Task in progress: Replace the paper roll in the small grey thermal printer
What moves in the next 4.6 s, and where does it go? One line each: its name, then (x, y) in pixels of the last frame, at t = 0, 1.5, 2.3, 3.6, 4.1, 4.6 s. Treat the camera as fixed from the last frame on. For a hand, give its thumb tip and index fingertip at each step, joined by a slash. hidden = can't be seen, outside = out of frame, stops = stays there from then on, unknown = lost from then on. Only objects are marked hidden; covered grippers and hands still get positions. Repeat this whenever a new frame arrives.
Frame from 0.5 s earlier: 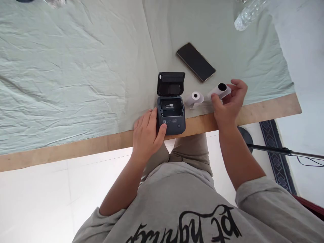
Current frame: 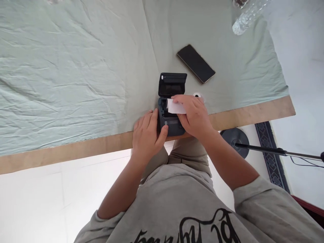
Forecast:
small grey thermal printer: (171, 113) (173, 116) (174, 119) stops
left hand: (165, 125)/(157, 111) (187, 81)/(182, 92) (187, 94)/(179, 105) (189, 95)/(180, 104) (191, 94)/(183, 101) (190, 94)/(182, 100)
right hand: (180, 110)/(170, 102) (177, 126)/(170, 126) (187, 118)/(191, 125) (191, 117)/(191, 125) stops

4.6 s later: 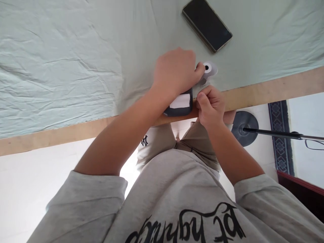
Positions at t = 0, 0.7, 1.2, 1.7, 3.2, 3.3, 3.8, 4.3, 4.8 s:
small grey thermal printer: (179, 97) (179, 95) (180, 94) (179, 91) (177, 92) (177, 92) (176, 91) (175, 88) (175, 87)
left hand: (198, 62)/(187, 73) (197, 62)/(187, 72) (191, 57)/(187, 72) (187, 31)/(191, 54) (176, 118)/(161, 85) (178, 118)/(162, 85) (174, 111)/(157, 84) (171, 108)/(160, 86) (171, 109)/(160, 85)
right hand: (200, 91)/(197, 102) (202, 92)/(197, 103) (208, 94)/(200, 105) (199, 95)/(196, 106) (188, 89)/(196, 99) (187, 89)/(196, 98) (184, 95)/(195, 96) (192, 72)/(202, 74) (182, 87)/(176, 79)

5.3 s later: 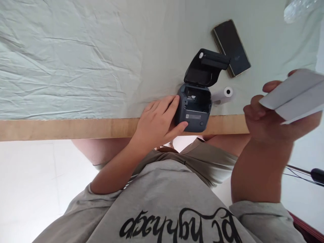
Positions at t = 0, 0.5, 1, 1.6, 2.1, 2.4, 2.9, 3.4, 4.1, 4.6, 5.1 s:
thick white paper roll: (223, 95) (223, 95) (223, 95) (231, 99) (197, 99) (196, 106) (196, 108) (197, 109) hidden hidden hidden
thin paper roll with wide black core: (295, 96) (257, 93) (251, 93) stops
left hand: (187, 122)/(178, 98) (185, 120)/(177, 97) (186, 119)/(177, 97) (185, 120)/(178, 97) (184, 120)/(178, 97) (185, 118)/(179, 98) (190, 116)/(179, 92) (189, 116)/(180, 91) (196, 121)/(192, 98) (191, 111)/(192, 99) (192, 108)/(190, 101)
right hand: (285, 95)/(265, 83) (240, 98)/(254, 91) (227, 104)/(248, 87) (221, 105)/(237, 89) (204, 101)/(201, 98) (202, 117)/(199, 115) (203, 129)/(204, 116) (229, 92)/(238, 69) (212, 101)/(212, 110) (208, 103)/(222, 117) (208, 102)/(222, 117)

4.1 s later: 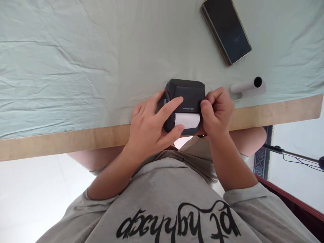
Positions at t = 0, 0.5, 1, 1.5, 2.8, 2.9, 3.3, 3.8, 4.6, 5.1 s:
left hand: (185, 127)/(180, 99) (177, 117)/(180, 99) (178, 113)/(178, 102) (177, 116)/(179, 100) stops
right hand: (203, 101)/(205, 109) (199, 103)/(216, 117) (199, 102)/(217, 117) (210, 105)/(206, 113) (199, 104)/(205, 113) (206, 103)/(207, 109) (220, 96)/(213, 107) (222, 95)/(214, 98) (222, 95)/(216, 101) (226, 94)/(221, 101)

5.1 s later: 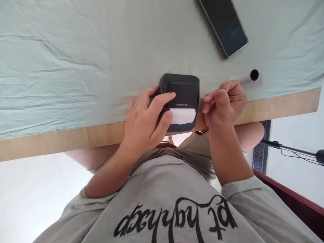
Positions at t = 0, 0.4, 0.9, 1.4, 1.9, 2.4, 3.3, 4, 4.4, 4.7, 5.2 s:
left hand: (170, 111)/(173, 95) (172, 111)/(172, 95) (172, 115)/(173, 95) (172, 115)/(174, 96) (173, 115)/(174, 96) (174, 115)/(174, 96) (174, 116)/(174, 96) (173, 116)/(173, 95) (175, 118)/(165, 88) (176, 120)/(166, 89) (177, 118)/(168, 91)
right hand: (220, 87)/(217, 96) (221, 87)/(215, 97) (226, 84)/(216, 94) (223, 87)/(217, 95) (223, 84)/(212, 93) (221, 88)/(212, 97) (220, 86)/(211, 93) (224, 83)/(210, 92) (213, 89)/(208, 90) (212, 91)/(206, 93) (214, 89)/(209, 89)

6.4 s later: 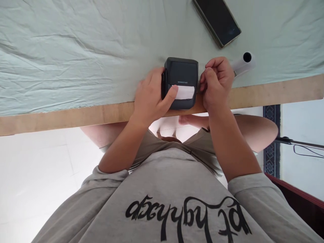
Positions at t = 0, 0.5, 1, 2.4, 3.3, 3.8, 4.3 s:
thick white paper roll: hidden hidden hidden (182, 84) (193, 59) (214, 79) (204, 82)
left hand: (177, 86)/(172, 73) (176, 83)/(171, 74) (178, 95)/(170, 71) (176, 100)/(167, 74) (179, 101)/(165, 72) stops
right hand: (207, 64)/(204, 70) (207, 63)/(205, 71) (206, 69)/(203, 71) (195, 63)/(199, 57) (202, 63)/(191, 47) (208, 81)/(209, 79) (200, 86)/(201, 83)

